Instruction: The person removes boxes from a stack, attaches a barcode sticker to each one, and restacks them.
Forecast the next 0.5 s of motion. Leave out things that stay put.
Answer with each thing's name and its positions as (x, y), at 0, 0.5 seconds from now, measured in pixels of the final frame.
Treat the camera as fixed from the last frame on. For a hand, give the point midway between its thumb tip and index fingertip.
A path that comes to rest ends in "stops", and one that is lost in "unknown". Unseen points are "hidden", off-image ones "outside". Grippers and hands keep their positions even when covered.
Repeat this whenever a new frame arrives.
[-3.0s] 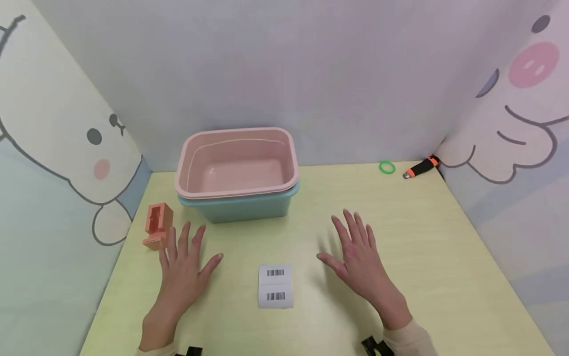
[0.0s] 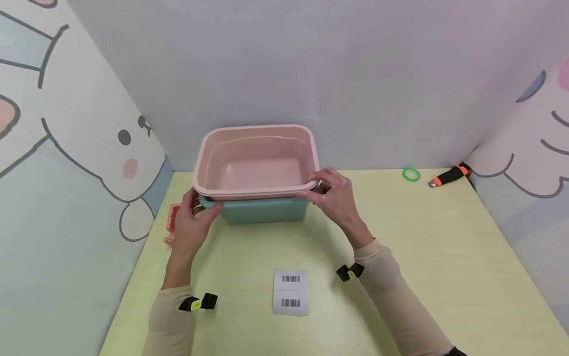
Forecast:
pink plastic tub: (257, 162) (257, 145)
right hand: (303, 190) (315, 176)

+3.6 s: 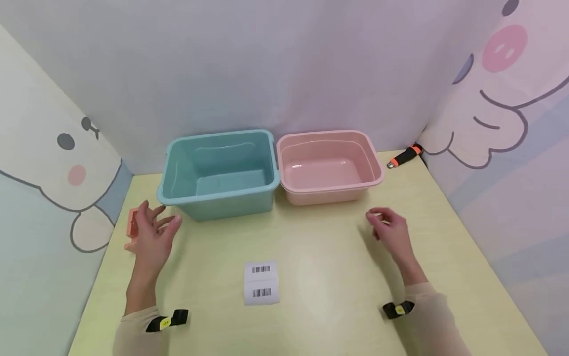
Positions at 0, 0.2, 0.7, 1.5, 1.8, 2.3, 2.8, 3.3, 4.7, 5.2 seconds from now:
white barcode sticker: (260, 269) (260, 269) (260, 269) (263, 259) (264, 254) (265, 251) (262, 266) (264, 256) (280, 242) (282, 233)
white barcode sticker: (261, 293) (261, 293) (261, 293) (264, 282) (265, 276) (262, 273) (265, 275) (269, 277) (264, 278) (263, 276)
white sticker backing sheet: (261, 282) (261, 282) (261, 282) (263, 270) (264, 265) (258, 263) (259, 270) stops
left hand: (157, 208) (178, 226) (236, 277) (248, 282) (249, 278) (253, 275) (257, 281) (256, 278) (248, 278) (243, 276)
right hand: (370, 213) (341, 240) (290, 274) (279, 273) (281, 265) (263, 270) (258, 278) (267, 264) (294, 239) (295, 234)

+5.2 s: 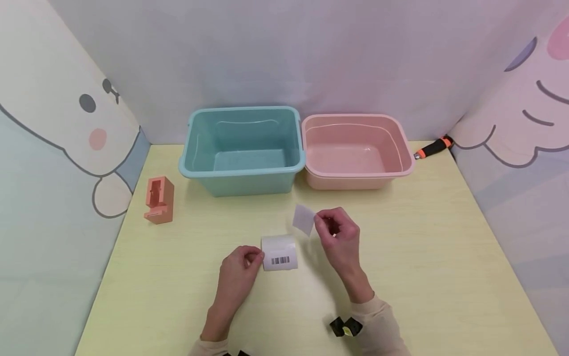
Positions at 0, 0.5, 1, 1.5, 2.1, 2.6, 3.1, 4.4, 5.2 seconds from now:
white barcode sticker: (304, 220) (281, 232) (288, 227) (270, 226) (263, 214) (250, 196) (244, 188) stops
left hand: (260, 258) (272, 247) (272, 245) (256, 239) (249, 227) (238, 209) (232, 199) stops
right hand: (318, 222) (291, 236) (276, 249) (282, 233) (278, 221) (263, 203) (257, 196) (250, 193) (248, 192)

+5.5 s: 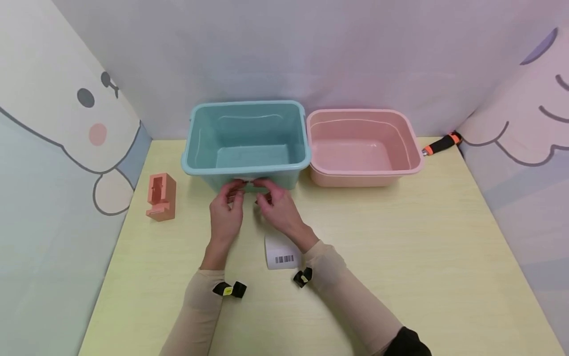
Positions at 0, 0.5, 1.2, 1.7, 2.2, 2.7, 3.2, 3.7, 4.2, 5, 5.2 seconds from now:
white barcode sticker: (284, 259) (284, 259) (284, 259) (284, 259) (284, 259) (284, 259) (284, 258) (284, 257) (292, 250) (319, 225) (316, 224)
white sticker backing sheet: (282, 250) (282, 250) (282, 250) (282, 250) (282, 250) (284, 250) (284, 250) (285, 248) (280, 243) (305, 256) (332, 256)
left hand: (240, 188) (234, 201) (238, 191) (239, 196) (255, 241) (267, 255) (265, 247) (265, 250) (260, 251) (273, 253) (275, 244)
right hand: (255, 190) (289, 204) (264, 194) (279, 197) (304, 231) (299, 250) (298, 253) (299, 258) (305, 256) (340, 230) (336, 230)

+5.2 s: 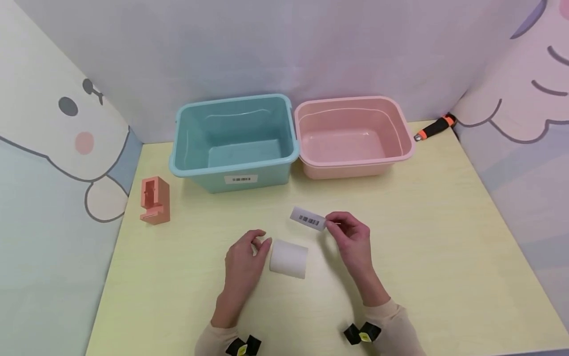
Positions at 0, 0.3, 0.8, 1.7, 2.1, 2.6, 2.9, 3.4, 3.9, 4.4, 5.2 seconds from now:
white barcode sticker: (309, 219) (306, 224) (309, 225) (331, 202) (349, 186) (355, 175) (354, 173) stops
left hand: (269, 241) (286, 229) (293, 229) (318, 217) (336, 201) (344, 191) (346, 188) (346, 184) (345, 183) (347, 181) (345, 178)
right hand: (328, 223) (326, 225) (327, 225) (346, 211) (359, 194) (368, 180) (367, 178) (369, 175) (369, 173) (365, 172) (370, 173)

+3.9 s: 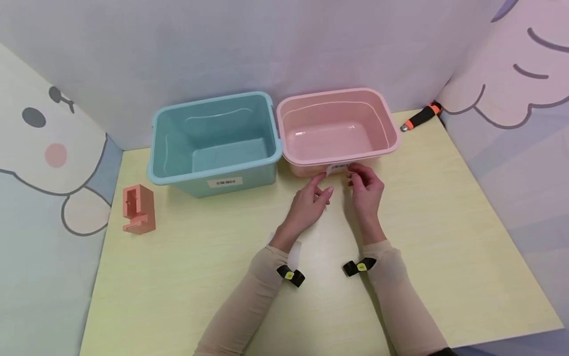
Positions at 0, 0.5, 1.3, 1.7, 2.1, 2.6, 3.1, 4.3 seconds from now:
left hand: (332, 180) (333, 178) (331, 175) (325, 176) (301, 180) (229, 182) (177, 177) (164, 177)
right hand: (356, 168) (352, 168) (357, 168) (358, 168) (352, 176) (356, 173) (393, 151) (381, 155)

